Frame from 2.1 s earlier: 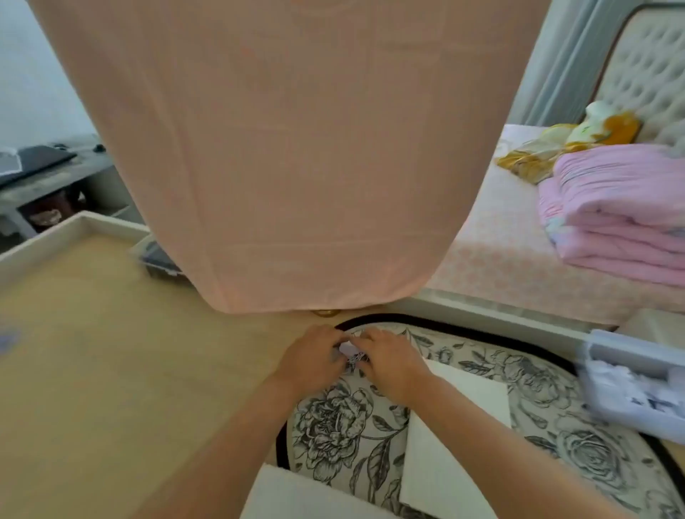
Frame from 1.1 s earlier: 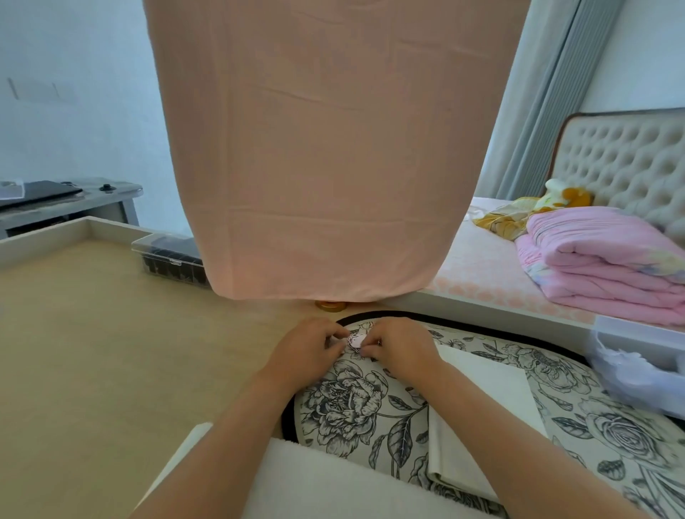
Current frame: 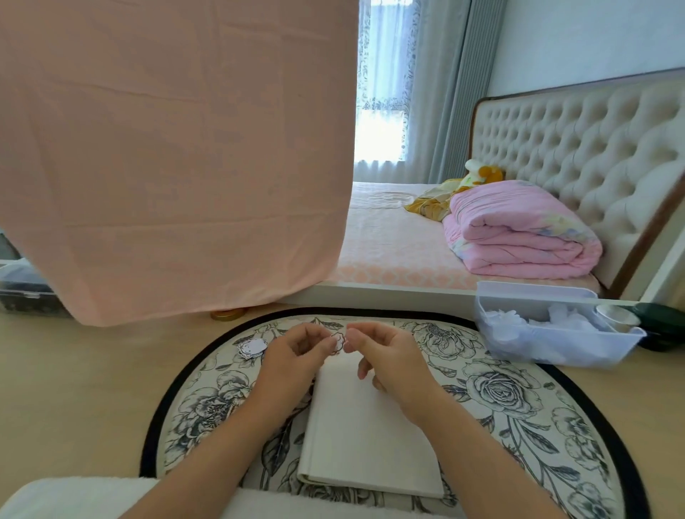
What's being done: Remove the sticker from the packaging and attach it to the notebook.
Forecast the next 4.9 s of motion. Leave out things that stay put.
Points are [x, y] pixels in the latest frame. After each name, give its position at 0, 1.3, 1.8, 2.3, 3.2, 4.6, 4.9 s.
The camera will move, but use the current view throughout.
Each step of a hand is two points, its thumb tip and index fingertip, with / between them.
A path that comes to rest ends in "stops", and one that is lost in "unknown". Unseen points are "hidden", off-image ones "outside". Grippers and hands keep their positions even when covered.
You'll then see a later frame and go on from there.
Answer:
left hand: [334, 340]/[336, 342] [337, 344]/[338, 352] [341, 346]/[344, 354] [338, 340]/[342, 348] stops
right hand: [346, 335]/[346, 331] [351, 343]/[347, 348] [347, 348]/[352, 353] [345, 341]/[340, 350] stops

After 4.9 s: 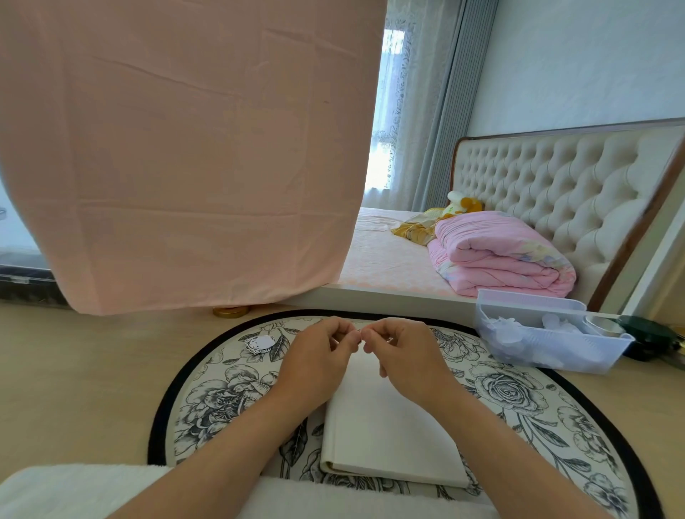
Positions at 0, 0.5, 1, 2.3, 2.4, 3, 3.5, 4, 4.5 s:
white cartoon cat sticker: [361, 337] [360, 335] [378, 316] [444, 298] [437, 300] [392, 332] [371, 344] [369, 339] [389, 328]
left hand: [357, 330]/[359, 342] [355, 329]/[357, 342] [368, 315]/[378, 321] [438, 292]/[439, 306] [434, 296]/[428, 308] [394, 341]/[383, 332] [366, 334]/[369, 343] [355, 334]/[360, 332] [366, 363]/[360, 322]
right hand: [367, 332]/[360, 343] [364, 331]/[356, 341] [382, 314]/[376, 318] [466, 279]/[466, 287] [448, 278]/[450, 300] [398, 327]/[395, 344] [375, 335]/[377, 352] [380, 335]/[378, 348] [396, 324]/[395, 336]

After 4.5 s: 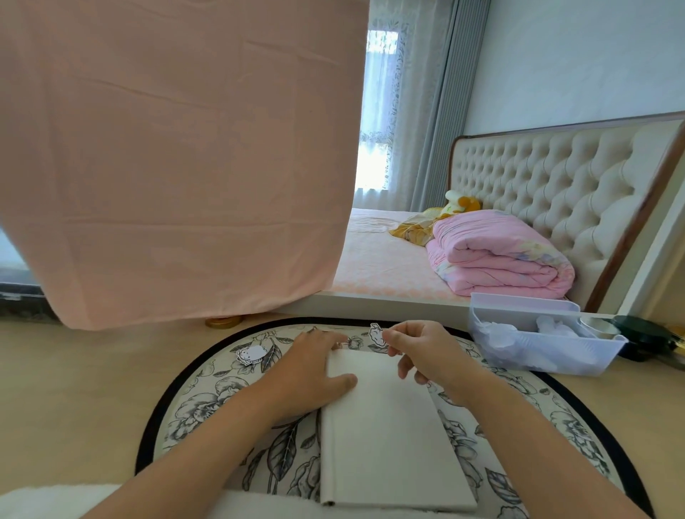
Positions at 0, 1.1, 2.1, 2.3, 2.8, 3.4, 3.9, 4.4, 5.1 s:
white cartoon cat sticker: [378, 336] [346, 361] [345, 363] [343, 363] [341, 364] [341, 364] [341, 364] [341, 364] hidden
left hand: [355, 373]/[349, 331] [343, 388]/[342, 375] [340, 383]/[342, 356] [338, 381]/[339, 358] [339, 381]/[341, 357] [339, 383]/[342, 367] [345, 378]/[344, 355] [346, 383]/[337, 374] [231, 350]/[242, 331]
right hand: [385, 333]/[384, 344] [346, 355]/[360, 362] [337, 359]/[346, 355] [345, 355]/[347, 333] [354, 373]/[340, 353] [353, 376]/[335, 354] [353, 378]/[351, 367] [353, 380]/[352, 374] [252, 356]/[254, 344]

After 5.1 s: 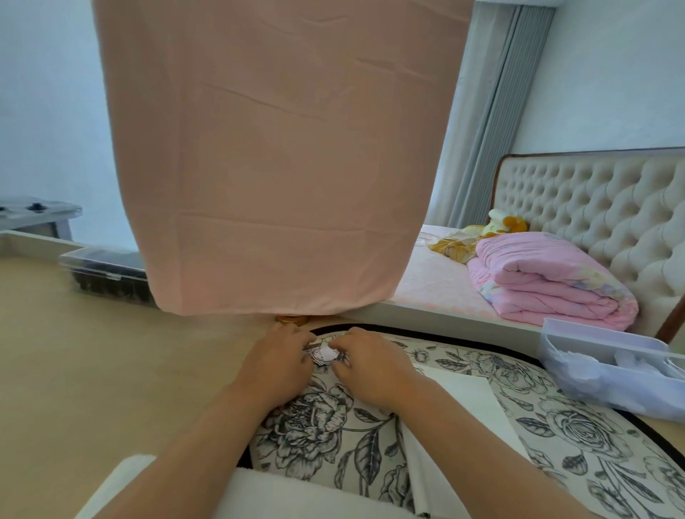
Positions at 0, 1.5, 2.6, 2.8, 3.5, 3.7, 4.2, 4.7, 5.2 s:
red and white cartoon sticker: hidden [331, 360] [399, 369] [416, 368] [435, 363] [433, 363] [434, 367] [431, 360] [432, 361]
small pile of stickers: [324, 353] [329, 364] [365, 392] hidden hidden hidden hidden hidden hidden
left hand: [307, 348]/[315, 331] [331, 359]/[332, 352] [372, 355]/[381, 347] [415, 363]/[407, 346] [435, 360]/[435, 361] [431, 362]/[431, 362] [432, 364]/[432, 369] [428, 359]/[430, 367] [436, 360]/[431, 368]
right hand: [330, 356]/[328, 344] [328, 352]/[325, 343] [399, 367]/[386, 368] [420, 372]/[407, 365] [439, 365]/[434, 362] [436, 366]/[435, 363] [439, 366]/[435, 368] [435, 365]/[441, 370] [436, 362]/[435, 368]

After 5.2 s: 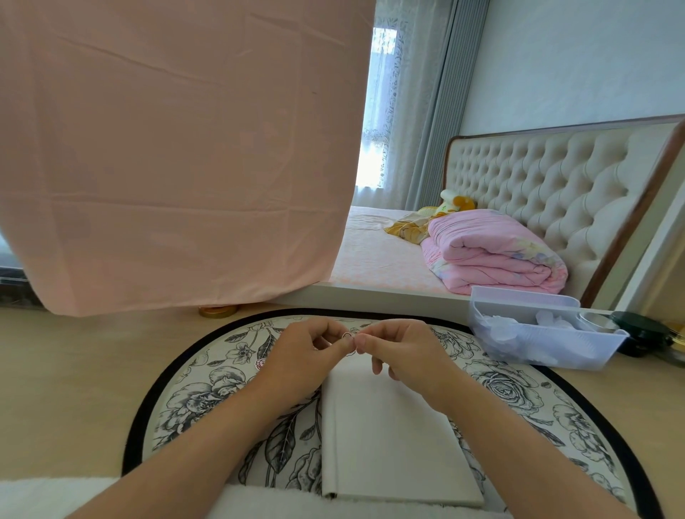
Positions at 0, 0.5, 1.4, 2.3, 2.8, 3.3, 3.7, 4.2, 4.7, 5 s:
red and white cartoon sticker: [352, 338] [352, 340] [349, 334] [352, 338] [355, 339] [350, 339] [346, 352] [353, 335] stops
left hand: [357, 337]/[352, 346] [349, 336]/[350, 345] [347, 332]/[347, 342] [350, 335]/[351, 345] [349, 330]/[344, 318] [355, 339]/[360, 332] [347, 349]/[353, 333] [352, 338]/[349, 340] [351, 334]/[353, 337] [347, 330]/[350, 334]
right hand: [355, 339]/[354, 345] [356, 335]/[351, 346] [358, 328]/[354, 340] [359, 335]/[352, 348] [358, 327]/[355, 343] [358, 335]/[352, 345] [351, 356]/[356, 357] [361, 333]/[357, 341] stops

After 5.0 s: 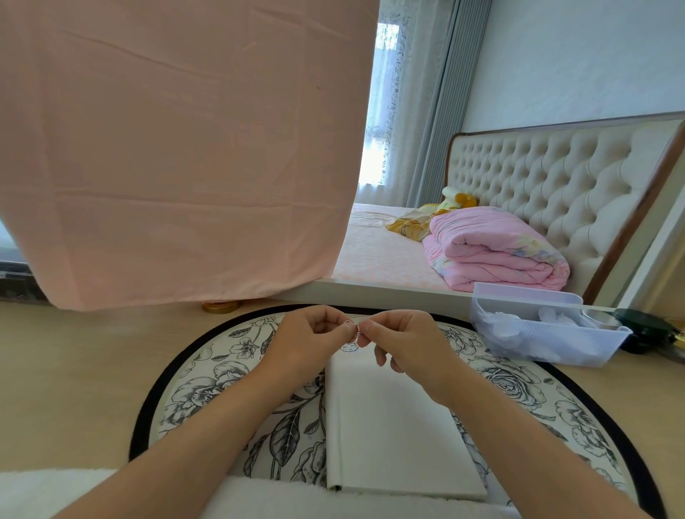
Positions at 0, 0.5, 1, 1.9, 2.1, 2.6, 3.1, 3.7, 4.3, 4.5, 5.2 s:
red and white cartoon sticker: [356, 327] [359, 330] [357, 326] [362, 322] [361, 323] [360, 324] [373, 316] [450, 309] [442, 314] [413, 318] [359, 317]
left hand: [351, 326]/[353, 330] [354, 328]/[357, 333] [352, 324]/[354, 328] [359, 318]/[364, 323] [358, 320]/[363, 329] [355, 325]/[357, 335] [367, 318]/[377, 320] [436, 311]/[442, 321] [429, 319]/[437, 328] [400, 325]/[406, 332] [345, 309]/[350, 317]
right hand: [364, 325]/[356, 336] [365, 327]/[358, 342] [364, 322]/[359, 337] [363, 320]/[358, 330] [364, 318]/[359, 331] [364, 321]/[356, 333] [377, 313]/[373, 321] [502, 296]/[502, 305] [453, 328]/[447, 309] [422, 320]/[423, 316] [366, 326]/[366, 332]

